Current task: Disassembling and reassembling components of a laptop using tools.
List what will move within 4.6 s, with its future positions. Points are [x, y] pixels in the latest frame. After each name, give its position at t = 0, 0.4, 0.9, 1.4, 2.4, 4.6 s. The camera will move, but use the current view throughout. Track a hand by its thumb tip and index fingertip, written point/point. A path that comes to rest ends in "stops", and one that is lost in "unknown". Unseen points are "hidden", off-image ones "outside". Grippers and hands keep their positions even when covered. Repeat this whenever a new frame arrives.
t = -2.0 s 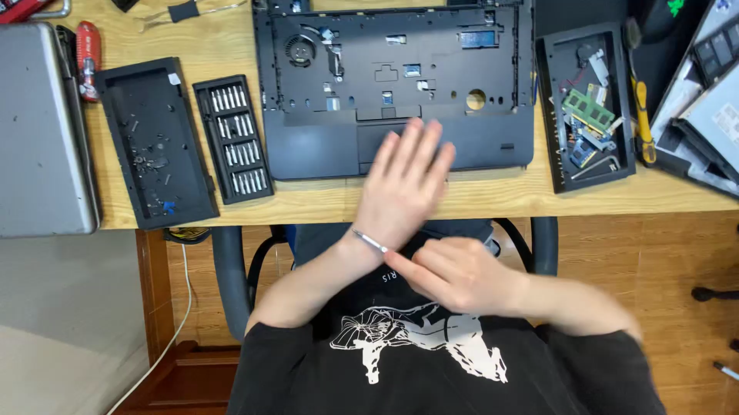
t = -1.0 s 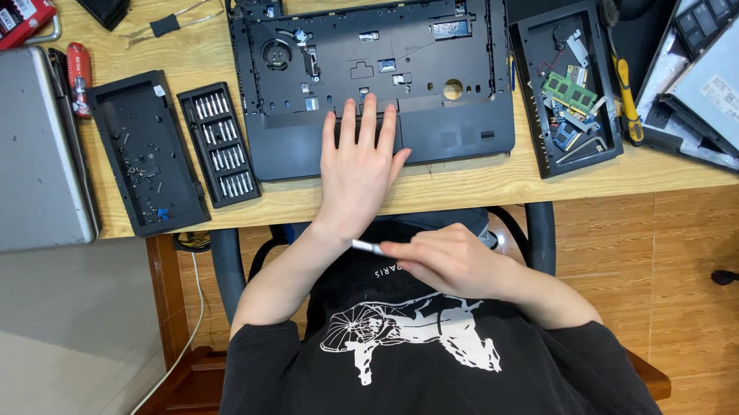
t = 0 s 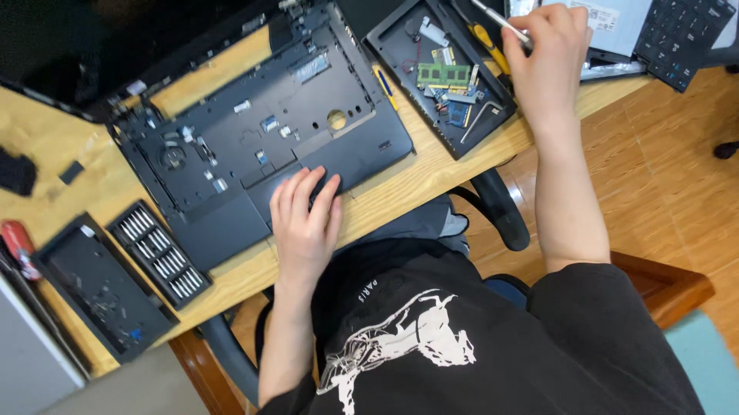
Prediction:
silver precision screwdriver: [503, 23] [476, 28] stops
left hand: [336, 199]/[332, 178] [335, 198]/[334, 179] [334, 212]/[333, 191] [339, 209]/[340, 185] [337, 183]/[335, 156] [167, 181]/[131, 172]
right hand: [514, 36]/[515, 30] [592, 26]/[619, 2] [526, 64]/[528, 50] [471, 89]/[469, 71] [372, 157]/[364, 151] [159, 134]/[151, 131]

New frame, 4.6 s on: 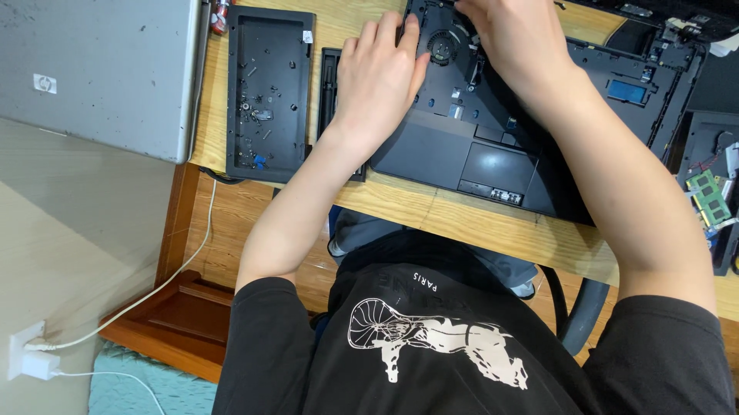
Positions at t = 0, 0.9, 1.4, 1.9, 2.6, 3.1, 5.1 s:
silver precision screwdriver: outside outside outside outside outside outside [571, 228]
left hand: [424, 56]/[410, 16] [437, 48]/outside [442, 44]/outside [448, 61]/[453, 3] [531, 208]/[559, 188] [529, 217]/[555, 200] unknown
right hand: [471, 13]/[467, 3] [489, 21]/[460, 2] [570, 12]/[579, 24] outside outside outside [596, 227]/[600, 221]

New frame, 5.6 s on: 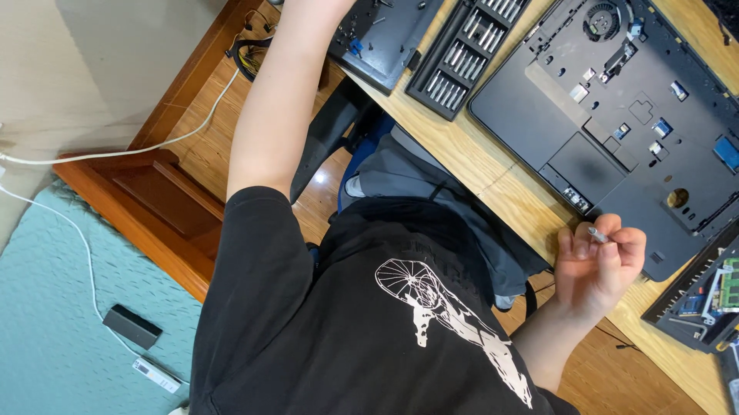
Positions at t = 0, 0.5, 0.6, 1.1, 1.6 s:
silver precision screwdriver: [598, 235] [593, 234] [623, 230] [627, 202] [627, 201]
right hand: [610, 248]/[614, 245] [627, 244]/[602, 241] [651, 247]/[636, 239] [636, 211]/[654, 210] [632, 211]/[653, 211]

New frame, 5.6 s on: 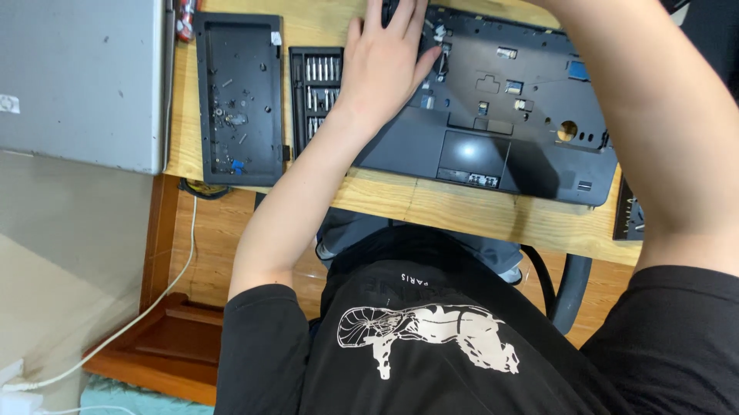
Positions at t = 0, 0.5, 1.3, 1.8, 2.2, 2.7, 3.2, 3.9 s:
silver precision screwdriver: hidden hidden outside outside outside outside outside [604, 171]
left hand: [436, 50]/outside [437, 48]/outside [438, 49]/outside [436, 49]/outside [435, 48]/outside [434, 47]/outside [427, 40]/outside [440, 193]/[430, 157]

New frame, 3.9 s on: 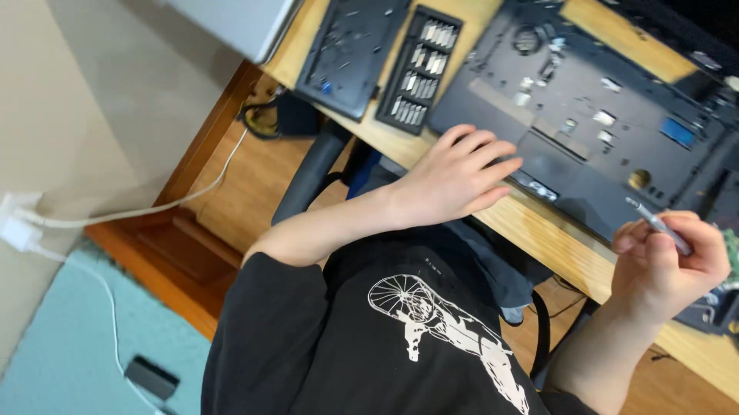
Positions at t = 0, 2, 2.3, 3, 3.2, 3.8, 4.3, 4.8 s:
silver precision screwdriver: [659, 226] [550, 199] [541, 218] [525, 220] [536, 213] [533, 209] stops
right hand: [661, 235]/[654, 227] [558, 206]/[556, 202] [571, 214]/[549, 216] [552, 214]/[535, 218] [542, 212]/[536, 213] [537, 214]/[538, 209] stops

